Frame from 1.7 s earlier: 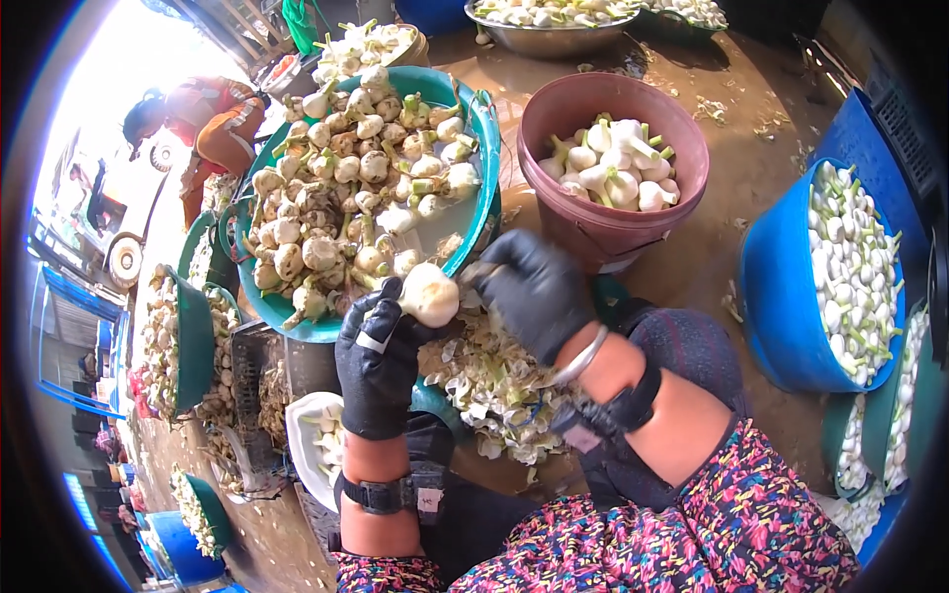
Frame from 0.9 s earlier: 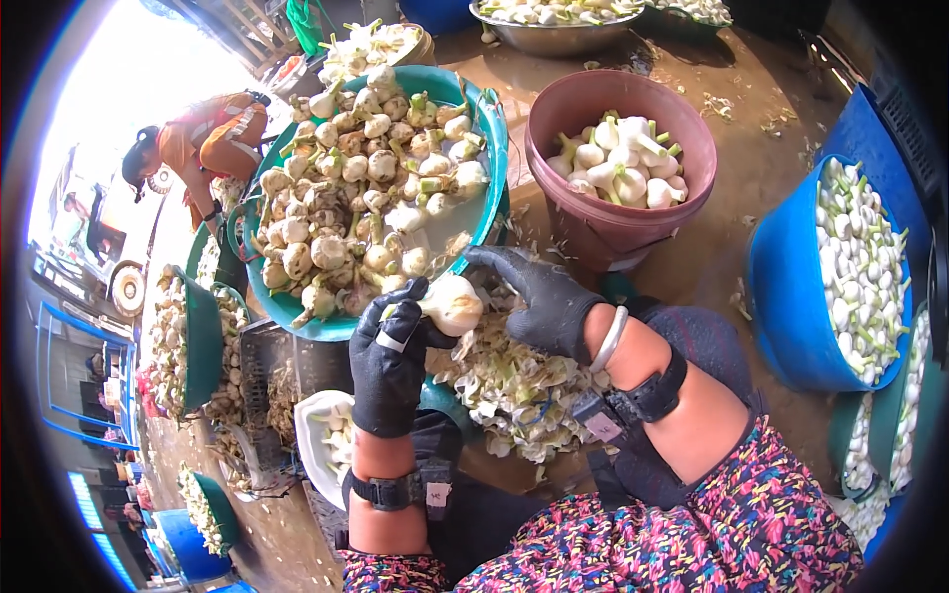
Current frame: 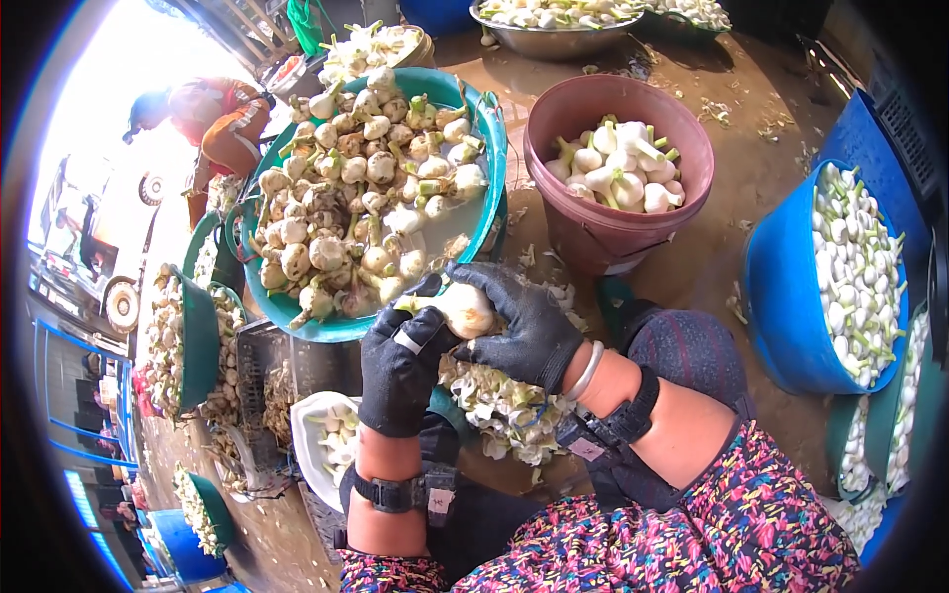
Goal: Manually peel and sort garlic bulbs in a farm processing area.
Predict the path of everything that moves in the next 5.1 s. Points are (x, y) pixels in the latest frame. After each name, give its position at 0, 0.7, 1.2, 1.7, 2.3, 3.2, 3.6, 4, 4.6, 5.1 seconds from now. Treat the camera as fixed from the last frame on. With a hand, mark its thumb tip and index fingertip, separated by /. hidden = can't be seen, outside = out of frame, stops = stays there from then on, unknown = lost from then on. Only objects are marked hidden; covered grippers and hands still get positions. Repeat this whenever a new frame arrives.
garlic bulb with stalk: (464, 310) (480, 311) (474, 339) (411, 304) (608, 150) hidden hidden hidden hidden hidden
garlic bulb with stalk: (414, 262) (414, 262) (414, 262) (414, 262) (414, 262) (456, 300) (473, 296) (474, 297) (476, 361) (452, 307)
left hand: (439, 330)/(439, 309) (409, 318)/(417, 287) (429, 327)/(434, 312) (373, 300)/(387, 283) (388, 303)/(386, 295) (423, 308)/(417, 273) (431, 314)/(436, 304) (427, 300)/(440, 296) (452, 324)/(452, 296) (426, 319)/(431, 306)
right hand: (458, 350)/(456, 269) (478, 312)/(456, 299) (476, 301)/(455, 279) (514, 408)/(479, 391) (588, 194)/(560, 199) (454, 334)/(451, 265) (466, 316)/(462, 270) (468, 325)/(464, 265) (471, 312)/(454, 352) (470, 328)/(467, 318)

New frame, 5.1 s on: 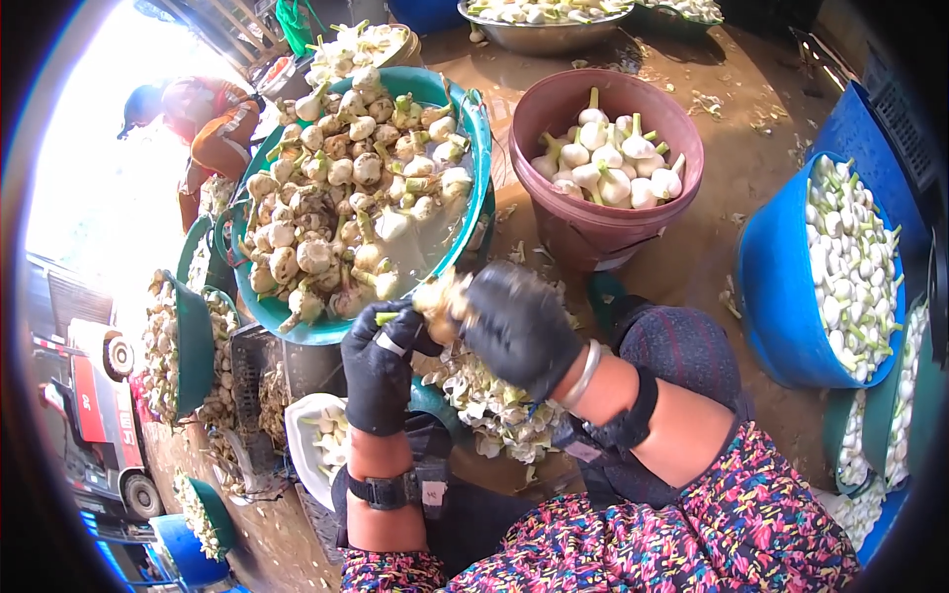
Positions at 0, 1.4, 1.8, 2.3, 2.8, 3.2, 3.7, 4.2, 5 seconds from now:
garlic bulb with stalk: (385, 283) (379, 270) (437, 315) (443, 318) (453, 332) (452, 329) (428, 322) (442, 329) (565, 128)
left hand: (411, 321)/(417, 307) (373, 300)/(365, 286) (395, 319)/(406, 298) (405, 328)/(414, 310) (418, 333)/(422, 316) (418, 345)/(419, 299) (395, 329)/(397, 305) (420, 335)/(418, 312) (374, 265)/(356, 245)
right hand: (454, 330)/(453, 320) (453, 312)/(447, 259) (429, 334)/(420, 287) (435, 310)/(429, 280) (451, 293)/(434, 323) (455, 291)/(431, 323) (469, 366)/(476, 355) (461, 339)/(460, 327) (515, 236)/(501, 231)

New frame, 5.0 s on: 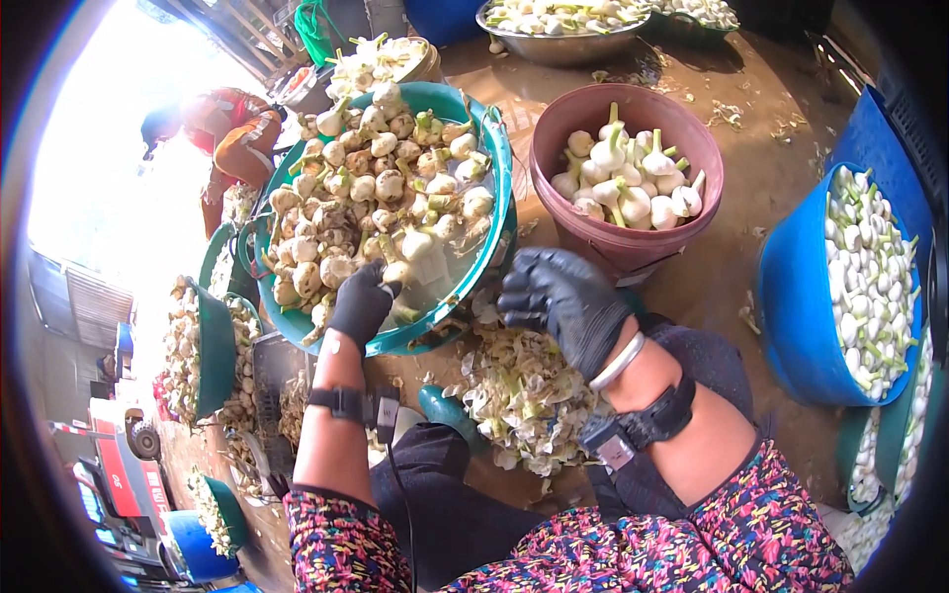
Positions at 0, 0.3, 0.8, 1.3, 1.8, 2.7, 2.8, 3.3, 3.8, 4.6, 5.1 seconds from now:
garlic bulb with stalk: (396, 274) (412, 287) (448, 314) (473, 320) (477, 331) (480, 364) (455, 350) (464, 342) (459, 347) (443, 330) (594, 171)
left hand: (396, 282)/(379, 262) (406, 261)/(388, 249) (418, 312)/(422, 302) (423, 340)/(429, 324) (444, 349)/(442, 327) (443, 356)/(445, 331) (423, 352)/(427, 333) (430, 353)/(425, 322) (434, 347)/(429, 328) (405, 327)/(415, 322) (369, 328)/(354, 304)
right hand: (532, 260)/(520, 255) (488, 296)/(485, 291) (450, 360)/(457, 267) (461, 335)/(462, 288) (482, 306)/(461, 312) (471, 331)/(463, 322) (474, 360)/(470, 346) (484, 344)/(475, 314) (497, 384)/(496, 374) (531, 405)/(516, 393) (597, 212)/(568, 211)

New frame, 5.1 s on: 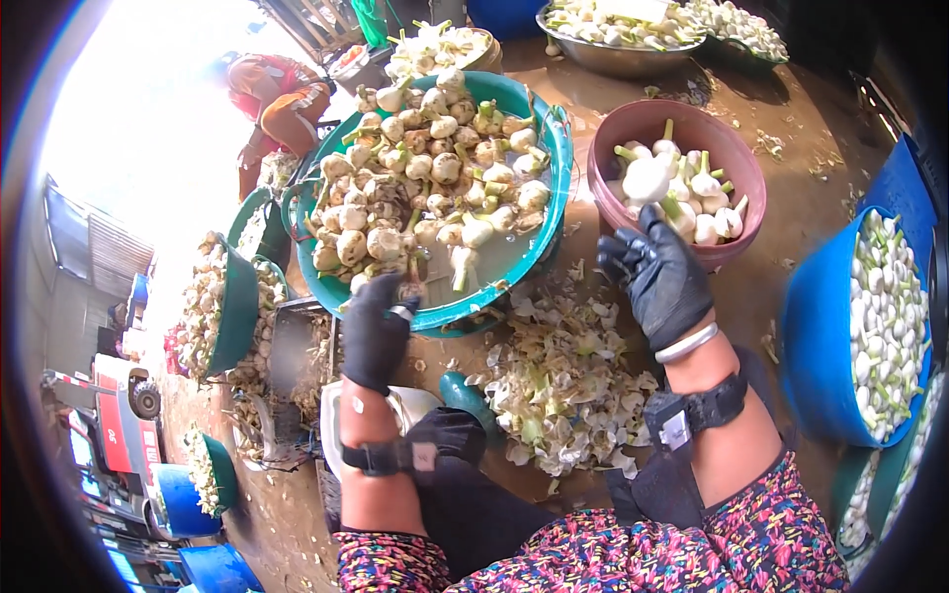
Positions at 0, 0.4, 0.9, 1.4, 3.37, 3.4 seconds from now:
garlic bulb with stalk: (645, 179) (616, 142) stops
garlic bulb with stalk: hidden (370, 290) (519, 340) (526, 310) (504, 296) (504, 296)
left hand: (407, 304)/(395, 278) (353, 306)/(352, 292) (489, 322)/(498, 298) (492, 304)/(505, 293) (476, 294)/(475, 264) (477, 294)/(476, 263)
right hand: (650, 216)/(622, 213) (519, 308)/(518, 284) (532, 321)/(507, 293) (543, 286)/(515, 282) (500, 286)/(488, 264) (501, 287)/(489, 263)

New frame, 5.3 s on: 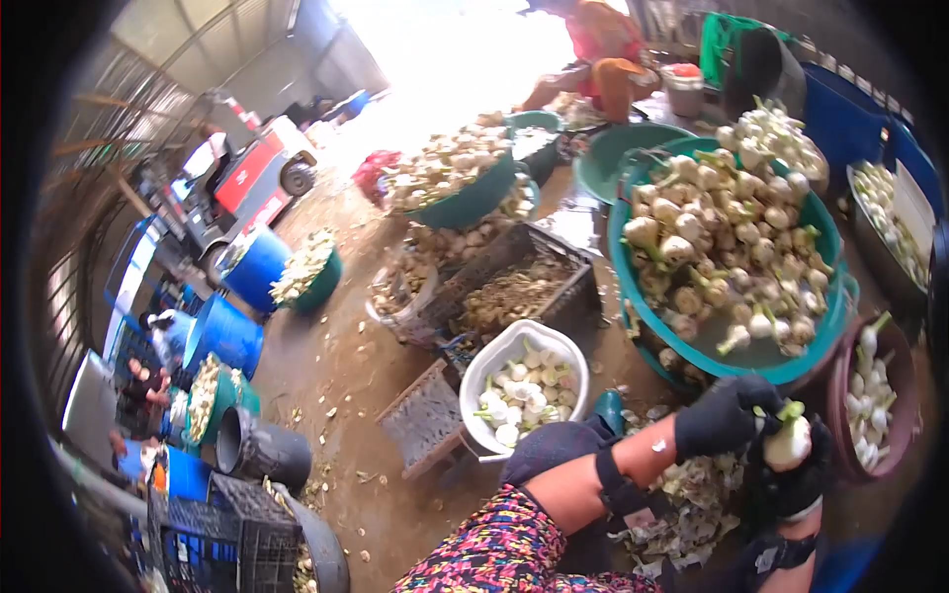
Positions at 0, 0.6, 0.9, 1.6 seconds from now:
garlic bulb with stalk: (787, 443) (779, 422) (764, 432) (762, 408)
left hand: (770, 429)/(783, 407) (748, 396)/(761, 364) (759, 410)/(763, 396) (751, 386)/(756, 368)
right hand: (823, 418)/(783, 412) (799, 408)/(777, 393) (789, 394)/(772, 392) (763, 426)/(781, 392)

